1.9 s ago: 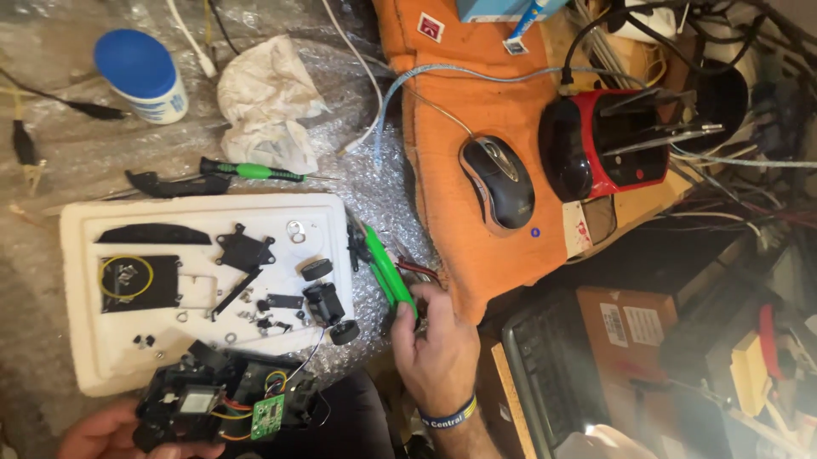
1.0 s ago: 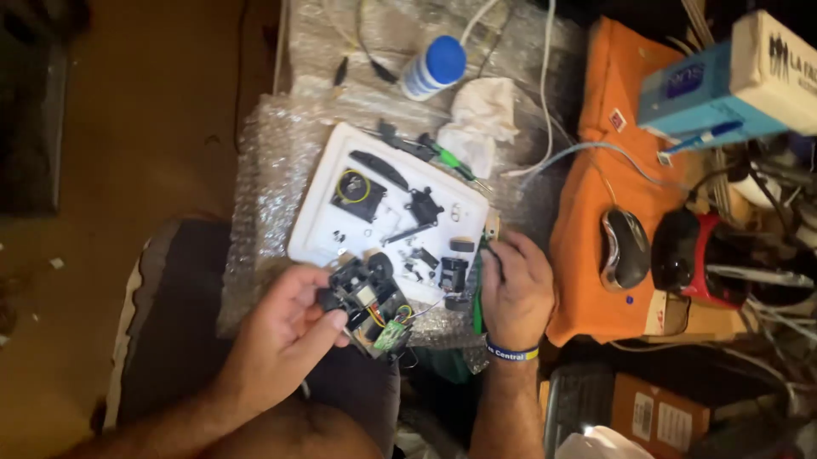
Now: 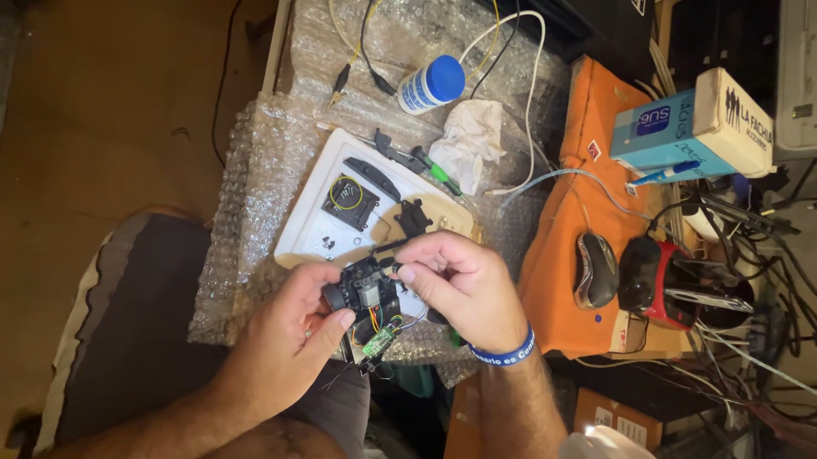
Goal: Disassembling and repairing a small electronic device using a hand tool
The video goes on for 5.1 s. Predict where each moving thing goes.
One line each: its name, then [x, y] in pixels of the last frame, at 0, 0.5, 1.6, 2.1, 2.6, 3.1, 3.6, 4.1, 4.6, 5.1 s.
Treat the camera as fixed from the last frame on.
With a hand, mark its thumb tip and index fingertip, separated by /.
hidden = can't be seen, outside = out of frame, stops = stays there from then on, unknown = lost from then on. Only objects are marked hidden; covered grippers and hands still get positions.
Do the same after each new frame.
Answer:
thin black plastic link bar: [386, 270] [384, 277] [367, 275] [361, 278] [356, 276] [352, 276] [351, 275] [351, 274] [352, 281] [349, 281]
right hand: [401, 273]/[400, 263] [409, 271]/[403, 262] [389, 263]/[386, 261] [385, 263]/[381, 263] [375, 258]/[373, 259] stops

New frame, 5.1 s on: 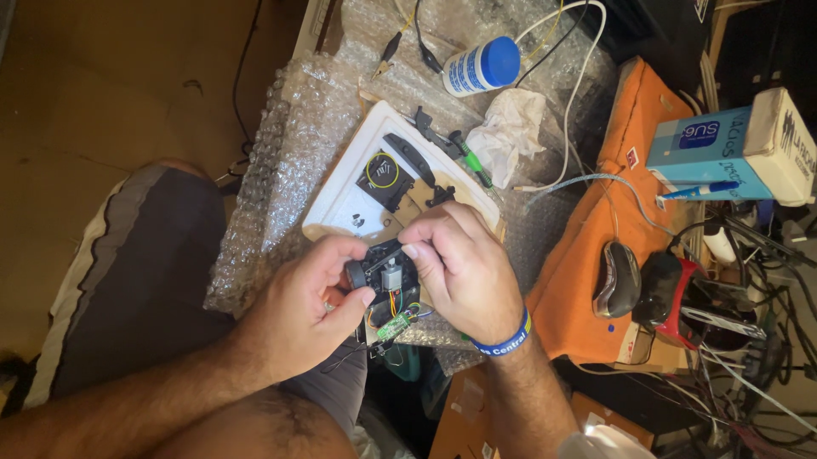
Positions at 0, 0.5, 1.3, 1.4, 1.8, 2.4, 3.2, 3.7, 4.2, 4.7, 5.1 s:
thin black plastic link bar: [384, 261] [385, 263] [463, 313] [470, 313] hidden hidden hidden hidden hidden hidden hidden
left hand: [365, 296]/[368, 257] [367, 297]/[369, 258] [376, 305]/[371, 262] [385, 307]/[370, 266] [384, 293]/[370, 264] [383, 290]/[375, 261] stops
right hand: [411, 243]/[409, 243] [412, 245]/[410, 244] [471, 294]/[462, 302] [471, 297]/[466, 301] [418, 299]/[419, 266] [404, 295]/[414, 272] [402, 291]/[408, 265] stops

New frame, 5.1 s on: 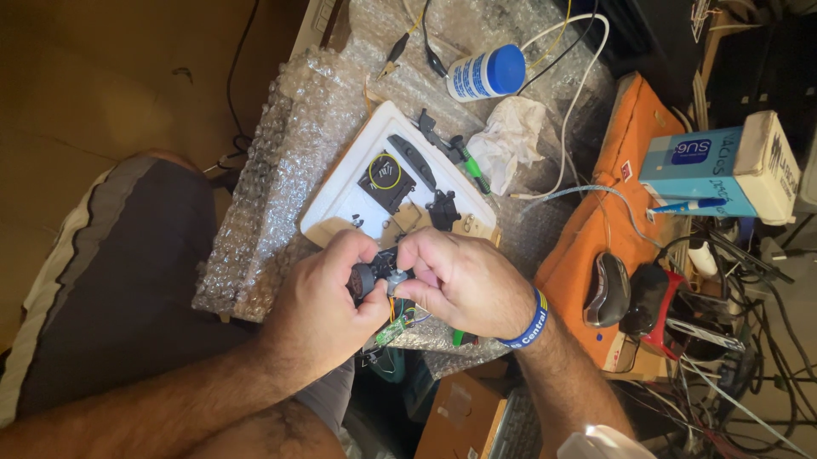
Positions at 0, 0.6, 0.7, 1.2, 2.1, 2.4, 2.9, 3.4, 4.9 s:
thin black plastic link bar: hidden hidden hidden hidden hidden hidden hidden [506, 303] [428, 283]
right hand: [397, 290]/[411, 272] [397, 295]/[406, 274] [398, 296]/[407, 282] [421, 288]/[427, 277] [404, 307]/[395, 271] [399, 305]/[390, 267] [397, 304]/[387, 270] [495, 310]/[488, 293] [452, 280]/[452, 273]

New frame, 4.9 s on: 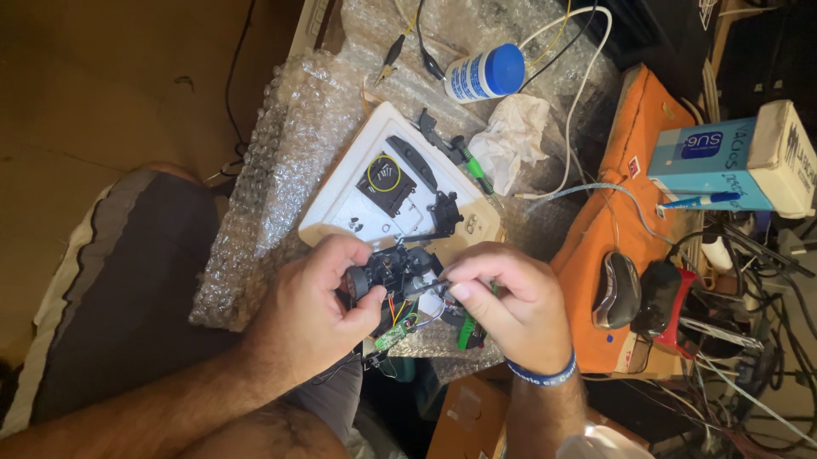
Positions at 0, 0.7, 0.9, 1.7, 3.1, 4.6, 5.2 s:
thin black plastic link bar: [428, 288] [404, 279] [397, 278] [385, 274] [388, 267] [392, 274] [396, 275]
right hand: [452, 285]/[452, 277] [420, 279]/[434, 282] [416, 278]/[425, 272] [405, 274]/[409, 276] [412, 272]/[426, 251] [428, 283]/[432, 258] [424, 314]/[432, 287]

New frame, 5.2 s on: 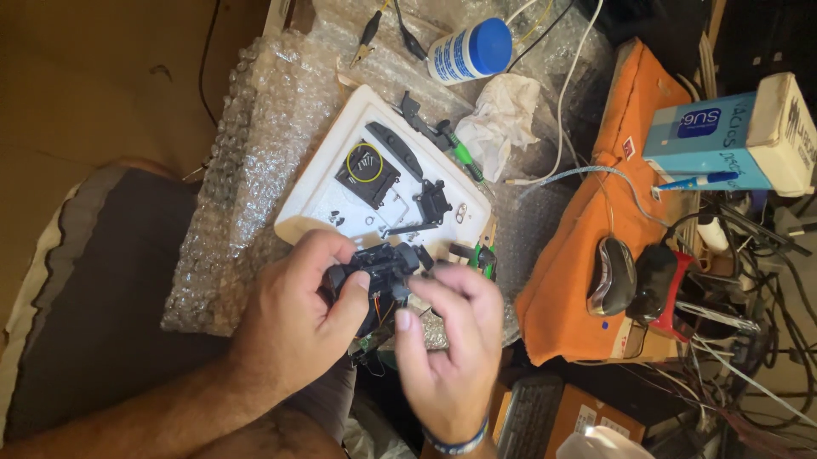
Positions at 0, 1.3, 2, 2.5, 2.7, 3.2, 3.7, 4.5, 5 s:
right hand: [409, 310]/[418, 281] [374, 286]/[379, 270] [374, 288]/[381, 271] [420, 307]/[417, 281] [405, 327]/[407, 291] [404, 299]/[405, 282] [394, 317]/[399, 276] [414, 305]/[406, 273] [401, 288]/[411, 278]

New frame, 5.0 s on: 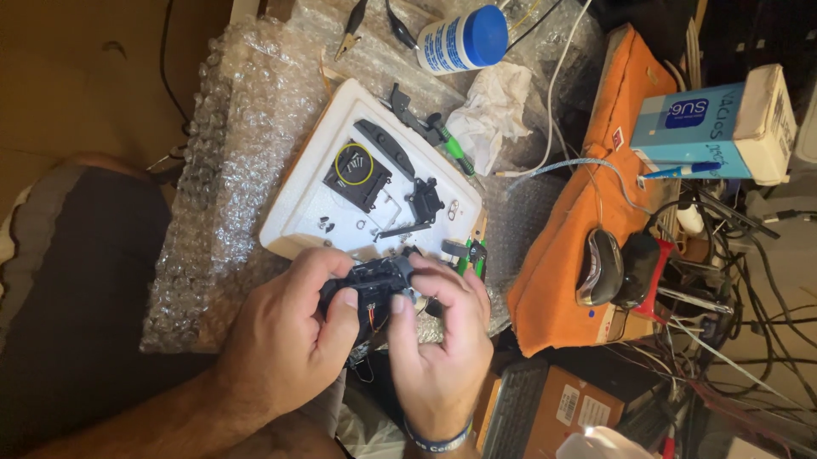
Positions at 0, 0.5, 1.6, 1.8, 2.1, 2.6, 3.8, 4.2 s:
right hand: [400, 297]/[410, 286] [397, 296]/[400, 296] [402, 286]/[414, 280] [403, 285]/[414, 275] [402, 285]/[405, 263] [401, 286]/[413, 273] [402, 285]/[410, 280] [402, 307]/[408, 290]

